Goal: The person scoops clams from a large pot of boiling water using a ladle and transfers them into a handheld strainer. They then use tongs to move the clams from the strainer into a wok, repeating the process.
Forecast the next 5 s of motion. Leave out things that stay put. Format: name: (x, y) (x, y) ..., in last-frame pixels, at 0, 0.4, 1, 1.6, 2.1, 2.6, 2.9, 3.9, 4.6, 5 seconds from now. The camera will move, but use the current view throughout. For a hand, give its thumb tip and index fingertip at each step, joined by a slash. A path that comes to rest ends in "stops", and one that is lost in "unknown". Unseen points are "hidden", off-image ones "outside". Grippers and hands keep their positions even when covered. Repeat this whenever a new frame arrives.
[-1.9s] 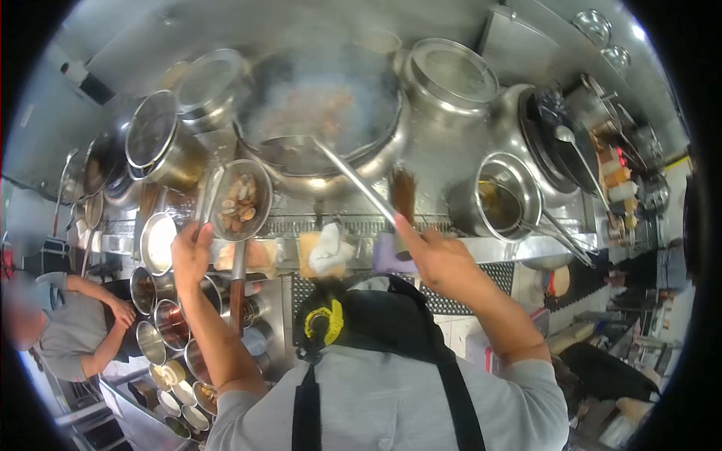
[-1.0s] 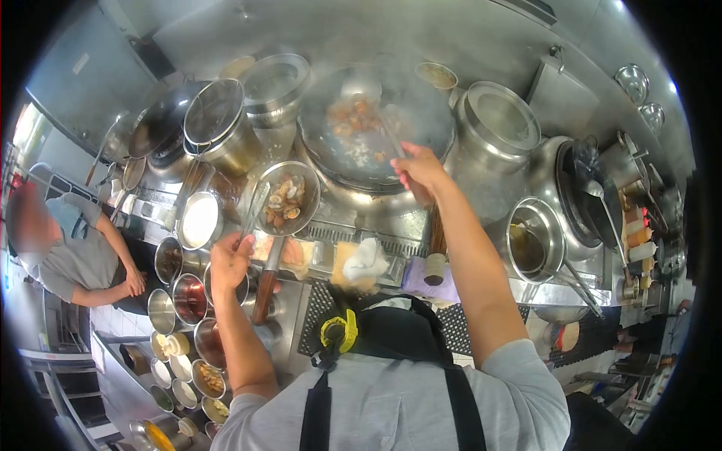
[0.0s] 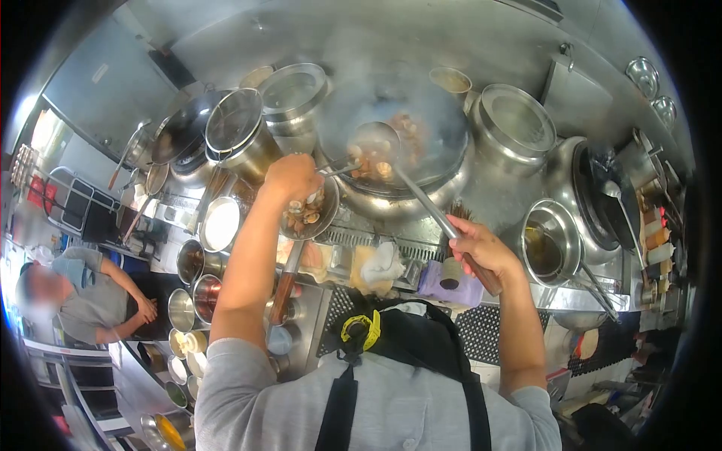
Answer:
metal tongs: (334, 170) (328, 172) (308, 190) (336, 158) (282, 175) (327, 168) (325, 162) (276, 189) (325, 155) (278, 184)
left hand: (319, 180)/(307, 178) (313, 183)/(305, 183) (299, 185)/(287, 188) (319, 174)/(316, 171) (270, 188)/(261, 191) (311, 175)/(299, 175) (312, 175)/(302, 176) (264, 200)/(258, 207) (312, 167)/(306, 165) (269, 187)/(257, 189)

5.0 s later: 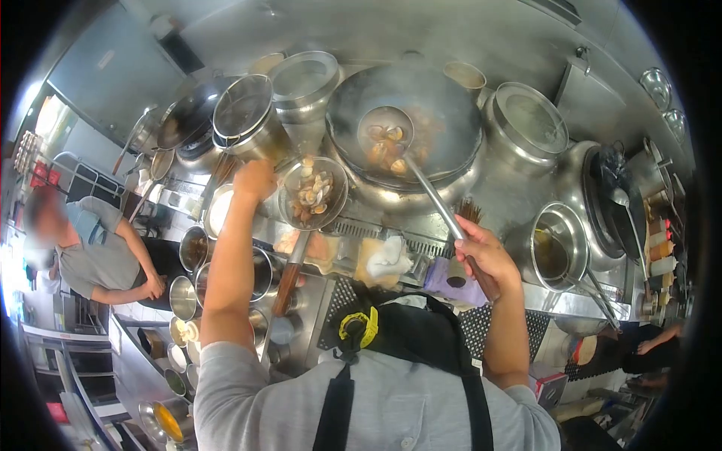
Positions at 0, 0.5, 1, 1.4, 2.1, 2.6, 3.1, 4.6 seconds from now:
metal tongs: (287, 173) (358, 165) (356, 158) (320, 149) (352, 139) (366, 155) (332, 138) (363, 136)
left hand: (277, 175)/(264, 176) (338, 176)/(331, 174) (337, 169)/(333, 167) (306, 164)/(298, 163) (339, 160)/(330, 155) (345, 155)/(341, 151) (311, 155)/(303, 154) (347, 144)/(337, 141)

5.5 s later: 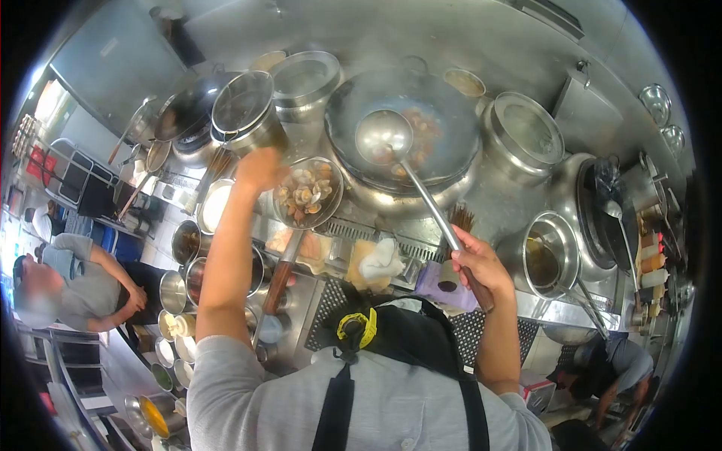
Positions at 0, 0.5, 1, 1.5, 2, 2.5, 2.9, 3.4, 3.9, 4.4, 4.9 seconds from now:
long steel ladle: (415, 180) (420, 182) (420, 185) (438, 173) (442, 181) (417, 188) stops
metal tongs: (293, 169) (360, 158) (289, 188) (305, 188) (297, 216) (308, 212) (326, 175) (363, 159) (296, 155) (295, 185) (368, 157)
left hand: (283, 169)/(272, 164) (345, 167)/(335, 163) (278, 194)/(270, 194) (294, 208)/(287, 208) (284, 240)/(282, 237) (300, 235)/(295, 231) (323, 186)/(314, 181) (345, 164)/(337, 157) (277, 166)/(271, 165) (290, 186)/(278, 181) (345, 162)/(341, 159)
right hand: (454, 255)/(451, 229) (454, 259)/(451, 232) (452, 260)/(449, 233) (436, 261)/(450, 230) (454, 261)/(465, 226) (449, 263)/(453, 232) (453, 271)/(452, 239) stops

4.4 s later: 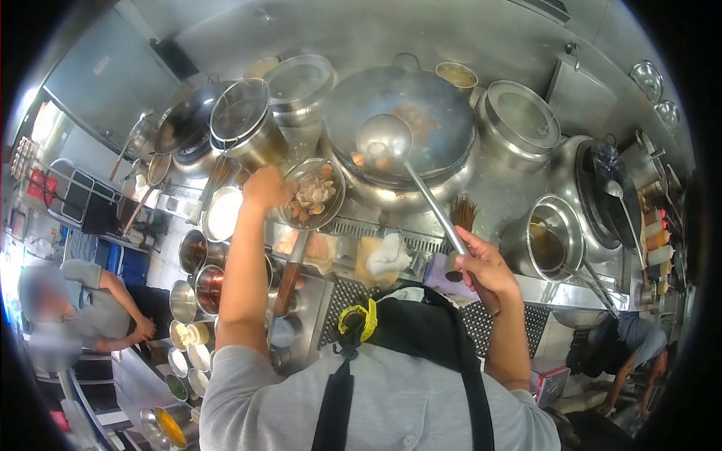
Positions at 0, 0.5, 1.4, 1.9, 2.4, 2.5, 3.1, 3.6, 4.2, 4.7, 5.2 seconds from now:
long steel ladle: (417, 180) (419, 182) (418, 181) (416, 180) (425, 174) (438, 160) (447, 125) (404, 153) (413, 170) stops
metal tongs: (298, 186) (367, 154) (294, 197) (362, 160) (287, 218) (288, 225) (293, 215) (301, 220) (327, 150) (372, 140) (355, 131)
left hand: (293, 188)/(281, 184) (345, 161)/(341, 157) (283, 205)/(275, 200) (342, 172)/(334, 172) (279, 228)/(274, 232) (281, 235)/(275, 239) (284, 235)/(275, 240) (291, 244)/(285, 245) (320, 166)/(307, 170) (366, 148)/(353, 164) (341, 146)/(328, 156)
right hand: (459, 261)/(457, 230) (459, 265)/(456, 232) (460, 261)/(458, 230) (457, 262)/(457, 232) (450, 254)/(454, 220) (452, 229)/(461, 193) (462, 191)/(468, 165) (430, 210)/(433, 186) (451, 251)/(448, 222) stops

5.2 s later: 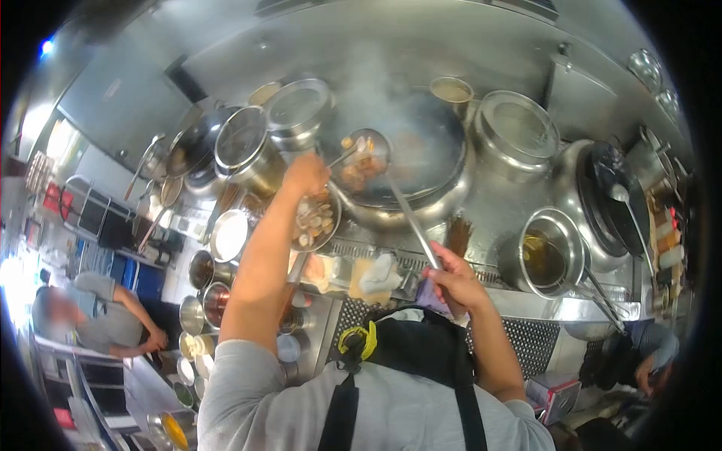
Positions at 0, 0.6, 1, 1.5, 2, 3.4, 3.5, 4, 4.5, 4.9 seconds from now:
metal tongs: (341, 158) (277, 209) (306, 180) (330, 167) (281, 185) (283, 190) (273, 208) (275, 208) (341, 173) (330, 172)
left hand: (328, 173)/(317, 183) (274, 223)/(268, 230) (291, 190)/(281, 190) (311, 182)/(306, 179) (261, 192)/(257, 191) (265, 199)/(259, 201) (254, 215)/(251, 216) (266, 217)/(259, 219) (322, 191)/(320, 187) (313, 189)/(308, 184)

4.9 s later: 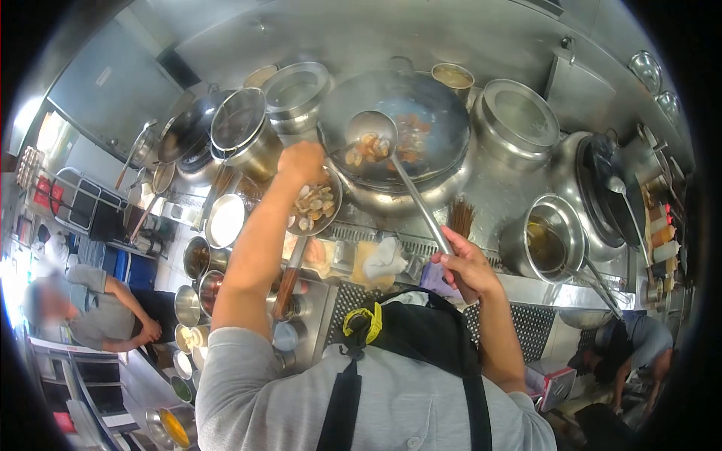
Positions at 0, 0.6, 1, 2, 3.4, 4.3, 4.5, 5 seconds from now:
long steel ladle: (404, 176) (403, 176) (404, 176) (405, 177) (405, 179) (443, 150) (453, 137) (438, 173)
metal tongs: (336, 152) (340, 160) (308, 156) (358, 149) (338, 150) (293, 179) (321, 165) (324, 169)
left hand: (318, 169)/(313, 164) (322, 170)/(307, 177) (288, 170)/(284, 176) (339, 161)/(334, 159) (319, 165)/(313, 162) (283, 189)/(273, 191) (305, 179)/(297, 182) (308, 183)/(298, 184)
right hand: (443, 259)/(441, 227) (443, 260)/(443, 228) (444, 259)/(443, 227) (444, 261)/(443, 228) (445, 264)/(443, 231) (463, 233)/(469, 202) (467, 198)/(472, 172) (466, 228)/(466, 201)

